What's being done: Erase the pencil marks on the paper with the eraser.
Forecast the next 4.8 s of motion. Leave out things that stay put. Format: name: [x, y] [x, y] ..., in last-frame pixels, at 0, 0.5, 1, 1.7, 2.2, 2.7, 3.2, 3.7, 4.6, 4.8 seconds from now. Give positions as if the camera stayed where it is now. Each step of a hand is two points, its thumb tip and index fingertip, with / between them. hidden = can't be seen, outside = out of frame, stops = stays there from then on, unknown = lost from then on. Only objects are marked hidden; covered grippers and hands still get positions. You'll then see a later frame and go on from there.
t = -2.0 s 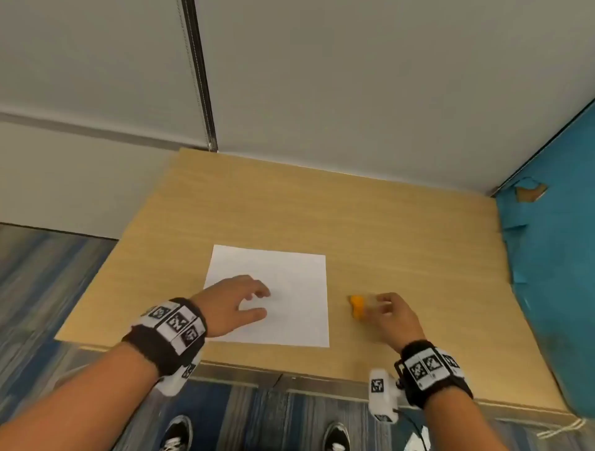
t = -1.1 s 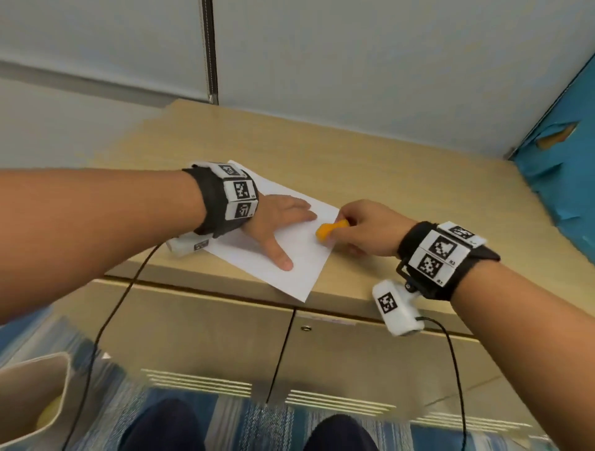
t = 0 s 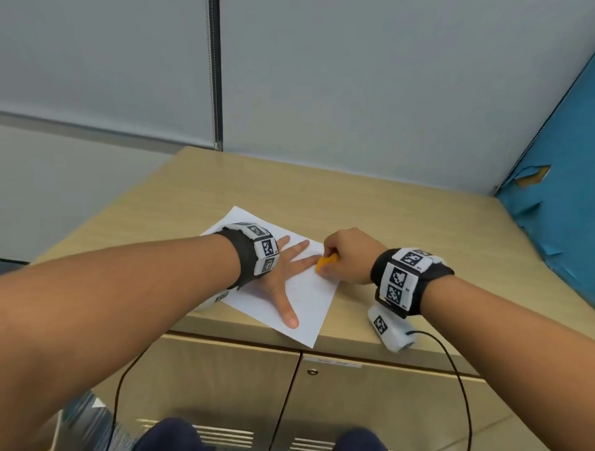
white sheet of paper: [271, 271] [269, 270] [270, 270] [269, 270] [270, 270] [270, 271] [270, 272] [272, 273] [260, 282] [260, 283]
orange eraser: [326, 263] [308, 299] [327, 263] [308, 294] [328, 263] [312, 286] [306, 298] [322, 275] [309, 300] [322, 276]
left hand: [290, 325]/[320, 254] [289, 326]/[319, 257] [291, 327]/[320, 254] [285, 328]/[319, 257] [288, 329]/[319, 253] [287, 329]/[319, 259] [289, 328]/[318, 259] [306, 329]/[322, 255] [288, 322]/[328, 265] [288, 323]/[328, 263]
right hand: [319, 270]/[329, 267] [301, 310]/[310, 304] [319, 269]/[333, 269] [304, 297]/[320, 297] [324, 266]/[339, 268] [308, 288]/[324, 287] [300, 305]/[315, 303] [320, 279]/[332, 277] [307, 300]/[323, 303] [321, 275]/[334, 272]

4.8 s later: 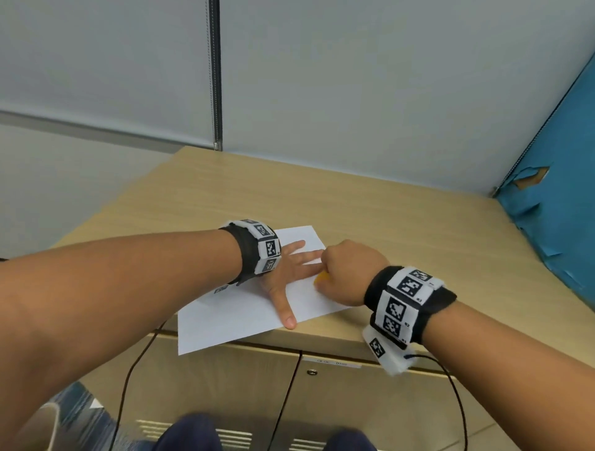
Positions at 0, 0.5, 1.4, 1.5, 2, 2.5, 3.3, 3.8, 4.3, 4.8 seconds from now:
white sheet of paper: [259, 284] [260, 284] [259, 284] [260, 285] [260, 284] [271, 286] stops
orange eraser: [322, 277] [322, 275] [300, 299] [314, 286] [315, 286] [341, 268] [326, 259] [325, 259] [315, 285] [308, 293]
left hand: [288, 324]/[328, 264] [289, 325]/[329, 265] [289, 325]/[326, 268] [290, 326]/[329, 268] [290, 326]/[329, 265] [319, 314]/[322, 247] [295, 308]/[326, 246] [295, 309]/[329, 248] [296, 313]/[329, 259] [294, 312]/[326, 258]
right hand: [320, 276]/[333, 274] [320, 275]/[336, 279] [304, 296]/[317, 293] [309, 289]/[327, 288] [312, 290]/[328, 290] [335, 272]/[348, 274] [319, 267]/[334, 268] [317, 265]/[331, 265] [308, 292]/[323, 287] [303, 296]/[318, 293]

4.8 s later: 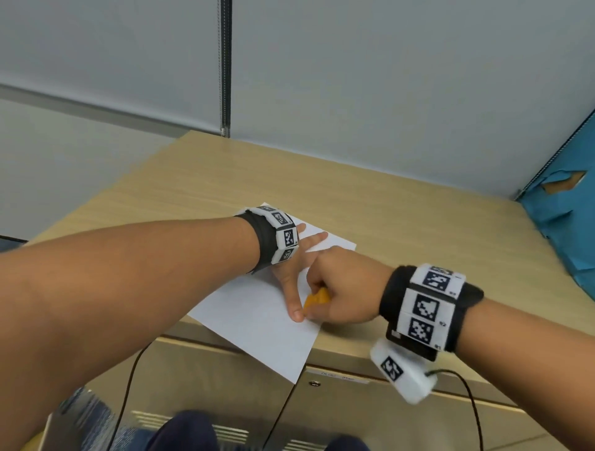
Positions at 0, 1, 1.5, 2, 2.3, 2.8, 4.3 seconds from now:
orange eraser: [316, 300] [332, 271] [334, 267] [325, 284] [323, 298] [321, 283] [322, 297]
left hand: [299, 320]/[336, 260] [304, 320]/[338, 248] [301, 320]/[317, 248] [301, 326]/[334, 257] [299, 328]/[333, 263] stops
right hand: [310, 304]/[327, 301] [323, 277]/[339, 276] [325, 272]/[328, 264] [315, 295]/[328, 290] [312, 308]/[329, 301] [311, 293]/[326, 287] [314, 307]/[328, 299]

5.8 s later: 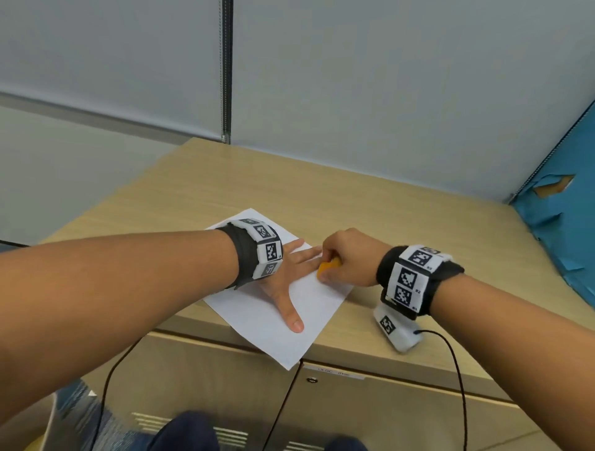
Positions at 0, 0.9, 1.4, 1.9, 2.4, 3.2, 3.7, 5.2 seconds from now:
white sheet of paper: [271, 282] [270, 283] [270, 283] [270, 283] [263, 279] [259, 291] [258, 291] [261, 297]
orange eraser: [328, 267] [316, 291] [319, 284] [319, 284] [332, 285] [331, 272] [311, 310] [336, 262]
left hand: [297, 326]/[328, 257] [296, 328]/[323, 265] [294, 330]/[327, 263] [292, 331]/[327, 263] [314, 320]/[315, 244] [297, 332]/[327, 257] [297, 332]/[324, 255] [307, 316]/[307, 241]
right hand: [320, 274]/[328, 268] [308, 297]/[320, 291] [312, 291]/[321, 287] [312, 291]/[320, 286] [322, 292]/[322, 282] [322, 277]/[330, 271] [303, 320]/[313, 311] [330, 269]/[331, 260]

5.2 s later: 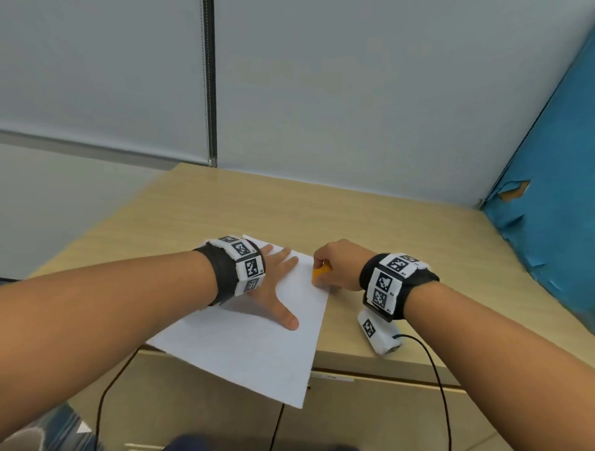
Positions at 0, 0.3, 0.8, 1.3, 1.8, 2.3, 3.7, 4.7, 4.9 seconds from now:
white sheet of paper: [252, 310] [257, 315] [257, 319] [258, 321] [256, 320] [259, 319] [279, 304] stops
orange eraser: [321, 272] [315, 273] [317, 272] [310, 302] [316, 281] [308, 301] [320, 270] [314, 273] [310, 308]
left hand: [295, 323]/[293, 254] [299, 331]/[313, 263] [298, 333]/[313, 261] [298, 333]/[313, 268] [297, 334]/[315, 264] [299, 337]/[314, 277] [311, 322]/[309, 257] [303, 332]/[318, 259] [299, 335]/[315, 260]
right hand: [315, 279]/[316, 270] [309, 281]/[309, 271] [310, 279]/[319, 274] [303, 312]/[310, 303] [309, 294]/[314, 285] [302, 314]/[308, 304] [315, 276]/[317, 270] [307, 281]/[314, 276] [301, 320]/[307, 312]

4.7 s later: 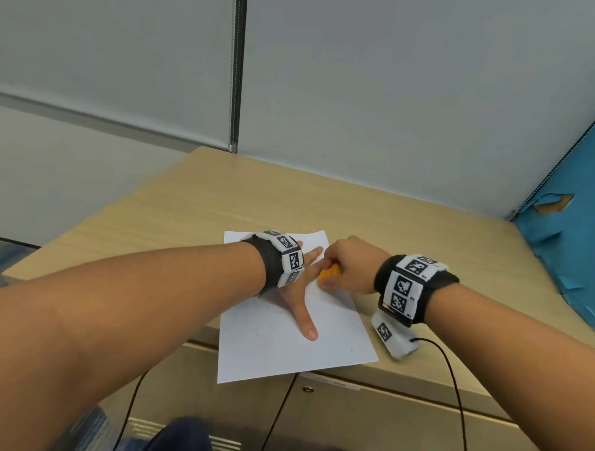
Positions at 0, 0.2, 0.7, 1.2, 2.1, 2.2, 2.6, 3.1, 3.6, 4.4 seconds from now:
orange eraser: [328, 273] [321, 310] [336, 280] [323, 309] [344, 305] [347, 293] [336, 272] [331, 277] [313, 311] [316, 297]
left hand: [311, 334]/[333, 259] [307, 337]/[330, 259] [310, 337]/[332, 257] [308, 338]/[330, 260] [318, 334]/[322, 254] [314, 327]/[312, 251] [297, 333]/[326, 260] [297, 340]/[329, 264] [296, 340]/[327, 273] [295, 341]/[327, 269]
right hand: [321, 281]/[328, 276] [311, 321]/[318, 314] [327, 285]/[334, 281] [316, 314]/[323, 310] [335, 318]/[336, 303] [339, 303]/[339, 289] [332, 277]/[329, 271] [323, 284]/[340, 282] [305, 320]/[321, 319] [310, 300]/[325, 300]

